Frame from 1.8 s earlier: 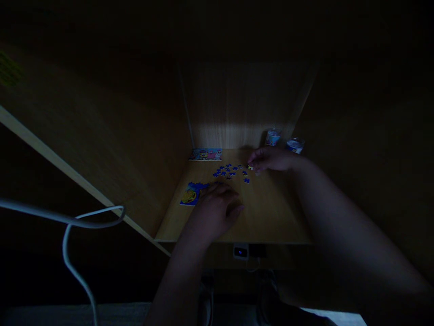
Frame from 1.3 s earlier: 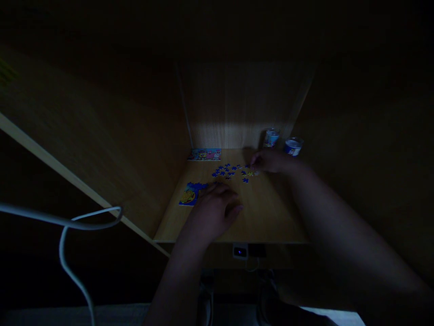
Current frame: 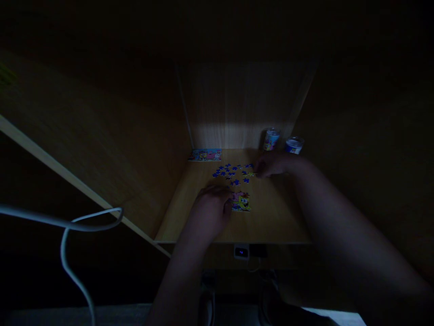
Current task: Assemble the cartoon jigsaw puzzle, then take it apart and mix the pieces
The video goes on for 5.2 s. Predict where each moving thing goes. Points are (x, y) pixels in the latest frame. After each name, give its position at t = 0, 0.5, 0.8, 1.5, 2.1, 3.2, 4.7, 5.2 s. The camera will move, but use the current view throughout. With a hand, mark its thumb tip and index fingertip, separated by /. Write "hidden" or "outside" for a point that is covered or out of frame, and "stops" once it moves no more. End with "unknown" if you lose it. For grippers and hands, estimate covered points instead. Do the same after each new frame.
assembled cartoon jigsaw section: (231, 199) (234, 202) (234, 202) (234, 202) (234, 202) (229, 196) (226, 191) (224, 190)
right hand: (261, 179)/(259, 177) (258, 176)/(262, 177) (255, 173)/(257, 173) (236, 188)/(238, 182) (235, 184)/(233, 183) (240, 181)/(236, 183) (235, 189)/(239, 187) (237, 184)/(236, 181)

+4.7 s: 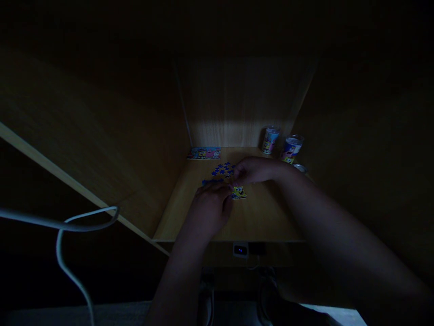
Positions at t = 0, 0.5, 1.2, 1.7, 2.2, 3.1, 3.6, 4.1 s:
assembled cartoon jigsaw section: (225, 189) (223, 189) (214, 189) (213, 189) (213, 188) (216, 190) (221, 198) (221, 198)
small yellow-green jigsaw piece: (235, 183) (236, 180) (254, 173) (257, 178) (259, 181) hidden hidden hidden
left hand: (230, 198)/(237, 193) (227, 196)/(231, 194) (222, 192)/(222, 196) (222, 192)/(222, 195) (221, 192)/(222, 195) (223, 194)/(224, 197) (230, 195)/(227, 202) (230, 195)/(230, 194)
right hand: (234, 187)/(238, 186) (236, 183)/(235, 180) (251, 178)/(251, 174) (256, 180)/(257, 177) (259, 182)/(259, 179) (232, 178)/(232, 175) (232, 174)/(229, 174) (231, 186)/(230, 184)

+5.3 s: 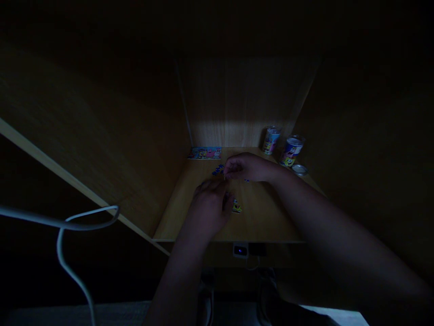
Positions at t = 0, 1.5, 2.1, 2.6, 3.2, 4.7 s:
assembled cartoon jigsaw section: (222, 198) (222, 198) (223, 199) (228, 202) (230, 205) (229, 195)
left hand: (231, 196)/(233, 185) (231, 195)/(233, 181) (228, 193)/(227, 197) (233, 198)/(232, 203) (234, 199)/(233, 204) (231, 197)/(232, 195)
right hand: (227, 178)/(225, 177) (227, 179)/(225, 178) (229, 179)/(225, 179) (230, 182)/(226, 182) (229, 182)/(227, 183) (241, 169)/(234, 174)

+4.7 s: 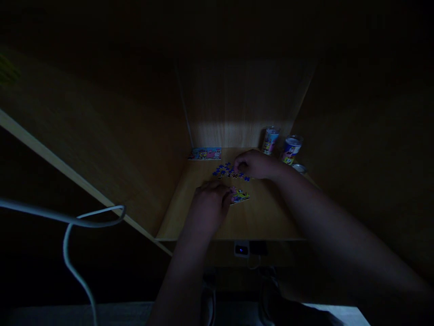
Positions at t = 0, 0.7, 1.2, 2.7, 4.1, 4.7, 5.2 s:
assembled cartoon jigsaw section: (230, 195) (235, 194) (235, 194) (245, 202) (239, 194) (236, 195) (233, 194)
small yellow patterned jigsaw piece: hidden hidden hidden hidden hidden (252, 195) (260, 190)
left hand: (231, 196)/(233, 195) (237, 203)/(241, 203) (227, 203)/(231, 200) (239, 214)/(250, 212) stops
right hand: (242, 169)/(235, 174) (260, 201)/(257, 202) (255, 206)/(256, 206) (263, 196)/(268, 194) (260, 198)/(256, 196) (256, 198)/(254, 201) (264, 200)/(255, 190)

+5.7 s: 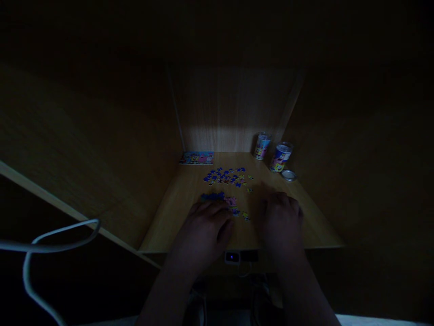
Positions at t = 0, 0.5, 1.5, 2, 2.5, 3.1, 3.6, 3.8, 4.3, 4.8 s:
small yellow patterned jigsaw piece: (259, 193) (267, 188) stops
small pink jigsaw piece: hidden hidden hidden hidden (237, 207) (239, 207) (243, 202) (244, 198) hidden hidden
left hand: (231, 223)/(236, 220) (230, 222)/(235, 220) (234, 231)/(243, 230) (236, 234)/(243, 234) (236, 234)/(245, 233) (235, 233)/(245, 231) (236, 233)/(243, 232) (235, 231)/(241, 231) stops
right hand: (268, 204)/(265, 203) (255, 212)/(247, 220) (249, 208)/(242, 207) (248, 207)/(242, 205) (243, 210)/(241, 212) (242, 210)/(238, 210) (248, 205)/(244, 202) (255, 206)/(244, 202) (248, 206)/(241, 197) (241, 211)/(240, 215)

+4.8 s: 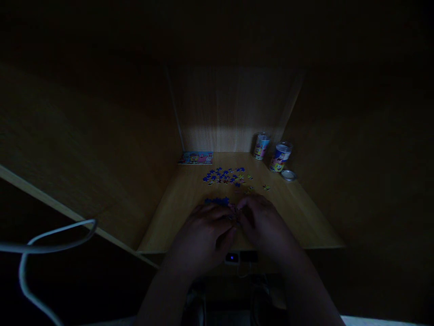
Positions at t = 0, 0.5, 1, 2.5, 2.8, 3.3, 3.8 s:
left hand: (233, 230)/(241, 229) (233, 230)/(239, 231) (233, 230)/(240, 230) (232, 225)/(237, 223) (232, 228)/(238, 229) (231, 225)/(239, 218) (233, 229)/(238, 232)
right hand: (240, 211)/(239, 215) (253, 205)/(248, 204) (250, 209)/(239, 198) (242, 208)/(238, 191) (242, 211)/(235, 198) (242, 211)/(236, 207) (242, 212)/(237, 207)

